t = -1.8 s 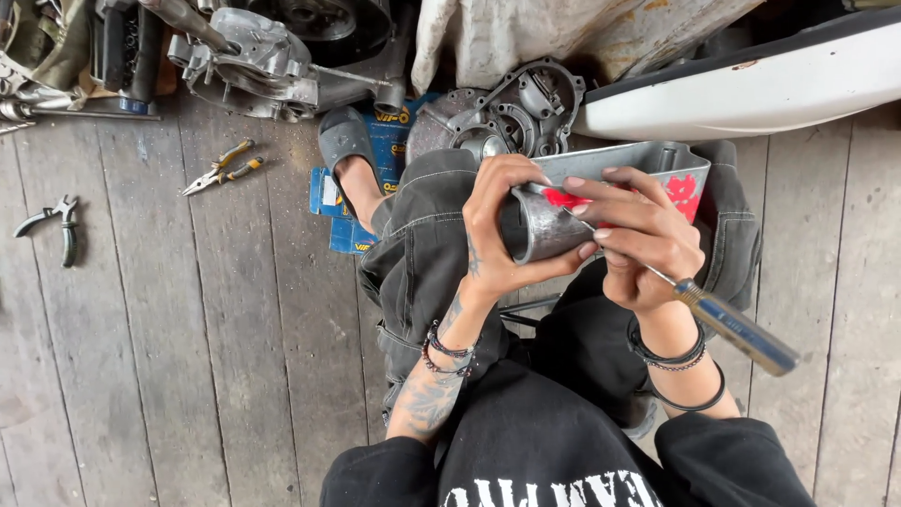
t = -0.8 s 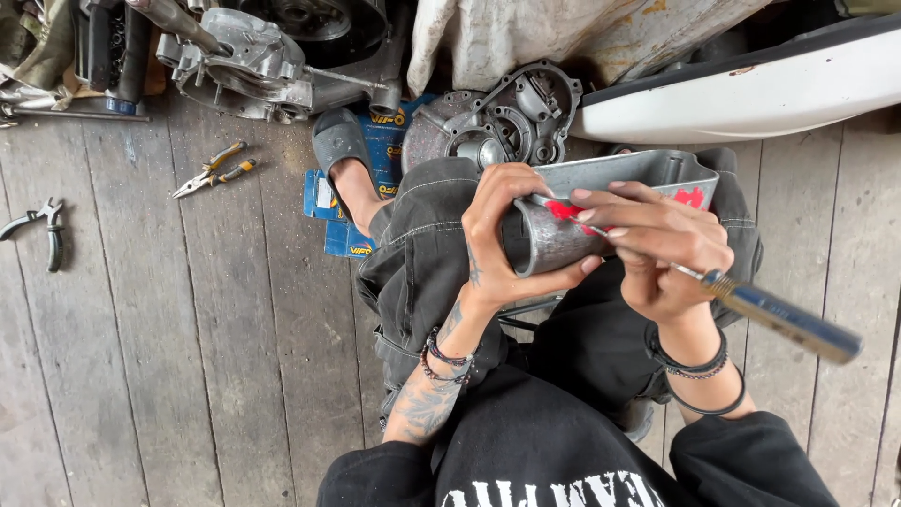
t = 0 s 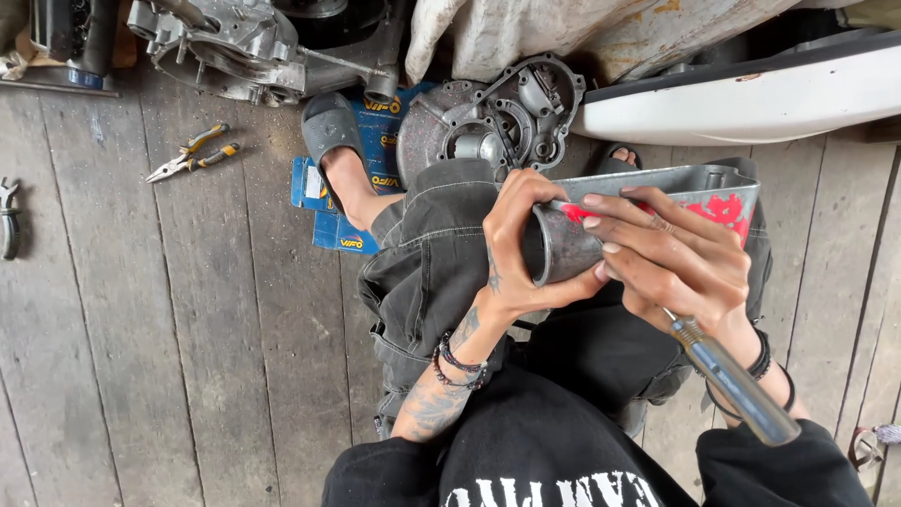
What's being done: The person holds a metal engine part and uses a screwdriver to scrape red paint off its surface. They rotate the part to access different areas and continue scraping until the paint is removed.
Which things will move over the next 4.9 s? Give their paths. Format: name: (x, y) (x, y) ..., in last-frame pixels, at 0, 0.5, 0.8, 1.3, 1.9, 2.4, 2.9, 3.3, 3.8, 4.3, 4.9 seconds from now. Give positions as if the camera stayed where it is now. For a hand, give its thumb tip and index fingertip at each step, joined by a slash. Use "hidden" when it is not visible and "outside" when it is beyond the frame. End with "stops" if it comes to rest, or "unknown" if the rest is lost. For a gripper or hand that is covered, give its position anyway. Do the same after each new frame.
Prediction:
grey metal engine cover with red paint: (633, 211) (637, 204) (639, 206) (620, 202) (619, 210) (616, 207) (609, 211) (615, 220) (611, 219) (611, 220) (625, 224)
screwdriver with blue and amber handle: (683, 327) (767, 290) (779, 303) (702, 332) (766, 305) (705, 337) (774, 249) (768, 302) (745, 324) (760, 313) (712, 348)
left hand: (610, 260)/(566, 211) (622, 263)/(573, 212) (619, 268)/(575, 203) (596, 262)/(550, 210) (604, 284)/(549, 217) (600, 272)/(547, 210) (597, 268)/(541, 209) (597, 290)/(551, 219) (598, 292)/(559, 220) (601, 297)/(558, 222) (601, 287)/(554, 219)
right hand: (626, 249)/(610, 258) (674, 247)/(642, 248) (690, 275)/(643, 254) (620, 259)/(609, 262) (655, 267)/(625, 261) (623, 285)/(609, 254) (649, 216)/(635, 223) (662, 275)/(619, 265) (637, 300)/(606, 270) (665, 320)/(618, 273) (631, 305)/(610, 270)

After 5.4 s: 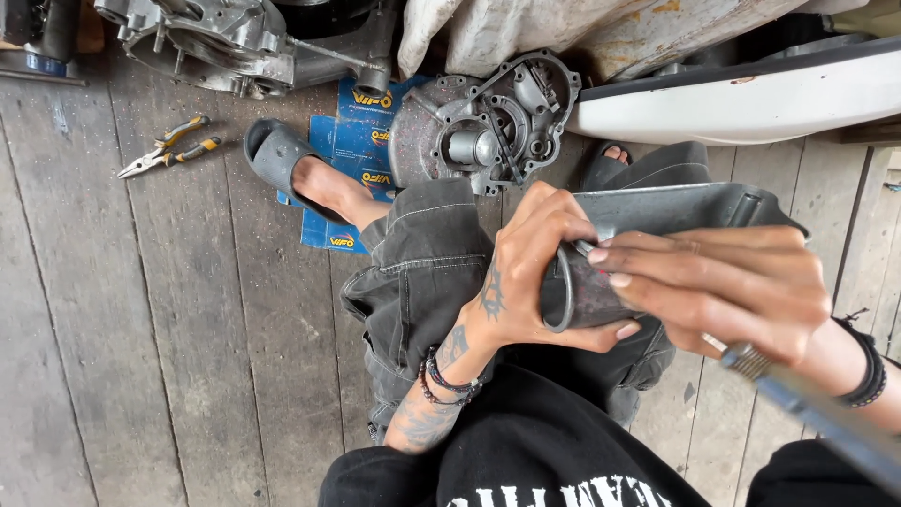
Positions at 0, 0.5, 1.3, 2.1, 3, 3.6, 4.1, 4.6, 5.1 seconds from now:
grey metal engine cover with red paint: (659, 239) (645, 246) (652, 246) (650, 245) (637, 245) (646, 248) (649, 236) (658, 241) (653, 243)
screwdriver with blue and amber handle: (735, 356) (812, 325) (819, 295) (822, 326) (810, 340) (812, 333) (811, 329) (809, 348) (811, 328)
right hand: (662, 343)/(618, 278) (697, 318)/(664, 290) (709, 285)/(668, 284) (730, 328)/(651, 294) (696, 352)/(630, 295) (707, 322)/(644, 307) (695, 324)/(657, 310) (682, 351)/(630, 301) (714, 311)/(639, 294)

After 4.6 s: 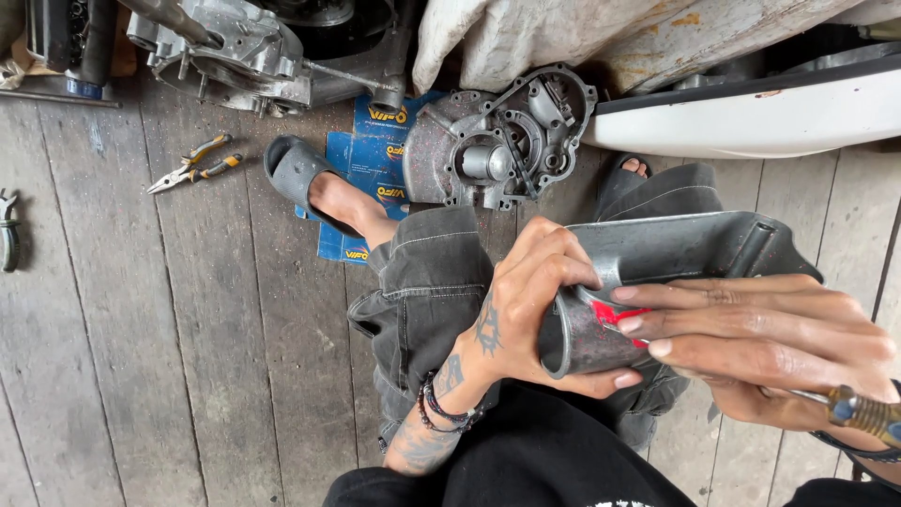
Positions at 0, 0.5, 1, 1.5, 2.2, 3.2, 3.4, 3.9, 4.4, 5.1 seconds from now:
screwdriver with blue and amber handle: (828, 401) (825, 389) (783, 385) (813, 391) (808, 391) (778, 430) (819, 441) (782, 473) (755, 464) (825, 388)
right hand: (692, 394)/(637, 339) (721, 364)/(644, 338) (658, 328)/(625, 329) (676, 350)/(643, 337) (670, 345)/(639, 336) (660, 388)/(634, 341) (692, 409)/(653, 356) (658, 387)/(658, 358) (644, 372)/(655, 357) (698, 320)/(672, 331)

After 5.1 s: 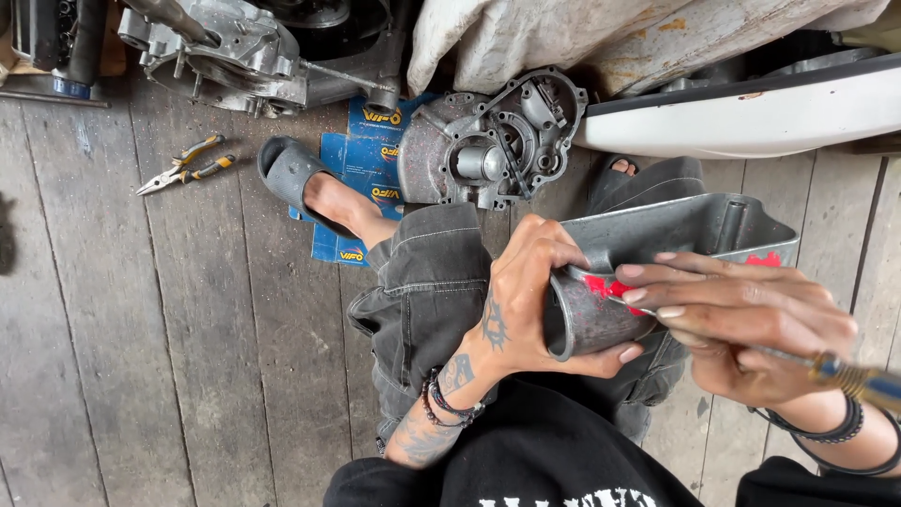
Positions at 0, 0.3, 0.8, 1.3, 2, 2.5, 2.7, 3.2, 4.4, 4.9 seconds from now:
grey metal engine cover with red paint: (659, 265) (659, 261) (659, 259) (662, 273) (678, 270) (682, 272) (679, 279) (677, 279) (683, 274) (723, 286)
screwdriver with blue and amber handle: (814, 366) (785, 393) (774, 392) (830, 398) (789, 402) (784, 388) (836, 345) (856, 324) (859, 362) (838, 272)
left hand: (638, 348)/(582, 268) (636, 344)/(577, 266) (633, 335)/(576, 261) (642, 352)/(600, 277) (645, 335)/(605, 264) (650, 345)/(607, 265) (649, 353)/(611, 259) (654, 361)/(619, 276) (659, 354)/(628, 271) (720, 334)/(661, 276)
right hand: (694, 307)/(670, 319) (665, 345)/(649, 313) (663, 319)/(661, 297) (713, 356)/(663, 328) (712, 354)/(661, 321) (685, 363)/(654, 317) (693, 331)/(665, 317) (767, 325)/(705, 296) (718, 319)/(757, 329) (764, 227)/(806, 229)

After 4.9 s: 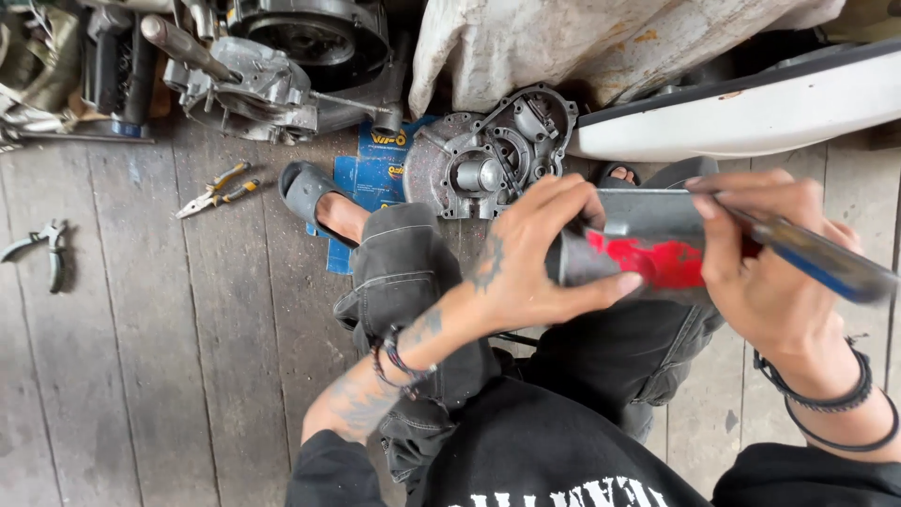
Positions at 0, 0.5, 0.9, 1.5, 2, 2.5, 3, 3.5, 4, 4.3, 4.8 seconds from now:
grey metal engine cover with red paint: (656, 245) (759, 298) (764, 285) (777, 281) (834, 327) (784, 297) (622, 264) (520, 233) (526, 222) (525, 213) (521, 204)
screwdriver with blue and amber handle: (767, 230) (846, 216) (889, 224) outside (880, 365) outside (757, 386) (639, 359) (630, 341) (643, 322) (608, 322)
left hand: (640, 279)/(593, 235) (727, 297)/(696, 289) (717, 213)/(718, 200) (766, 340)/(750, 288) (761, 299)/(698, 301) (760, 241)/(728, 150) (606, 257)/(585, 171) (525, 243)/(508, 159) (535, 230)/(513, 162) (526, 219)/(506, 152) (525, 208)/(504, 150)
right hand: (699, 194)/(735, 192) (787, 216)/(819, 213) (838, 219)/(885, 226) (856, 219)/outside (837, 313)/(861, 329) (881, 351)/outside (671, 311)/(689, 310) (556, 297)/(583, 303) (555, 266)/(579, 282) (570, 257)/(589, 270) (546, 236)/(563, 266)

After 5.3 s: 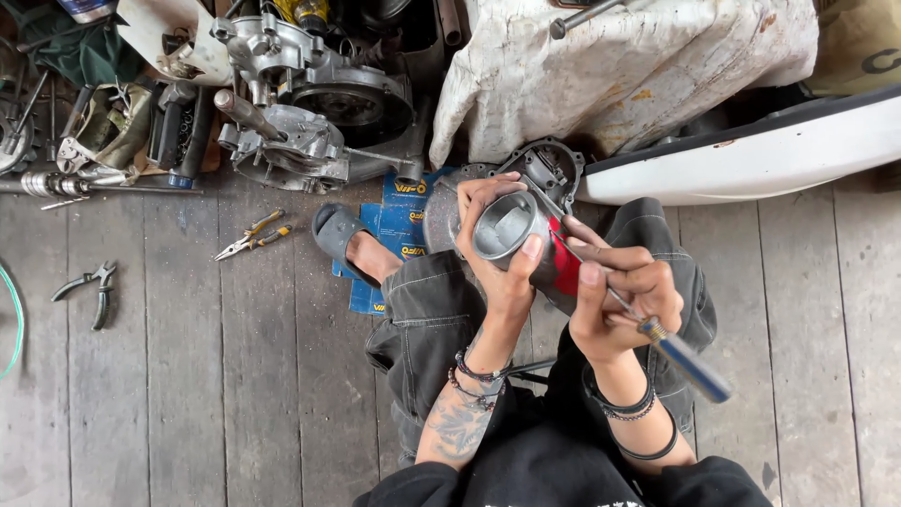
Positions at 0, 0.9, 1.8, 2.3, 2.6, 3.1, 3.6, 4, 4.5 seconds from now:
screwdriver with blue and amber handle: (648, 327) (656, 325) (655, 327) (651, 326) (652, 324) (660, 329) (658, 327) (641, 330) (619, 310)
left hand: (545, 243)/(523, 193) (556, 251)/(531, 199) (549, 253)/(529, 199) (540, 246)/(525, 197) (540, 246)/(526, 196) (539, 249)/(527, 194) (542, 249)/(528, 197) (546, 246)/(529, 196) (573, 248)/(533, 202)

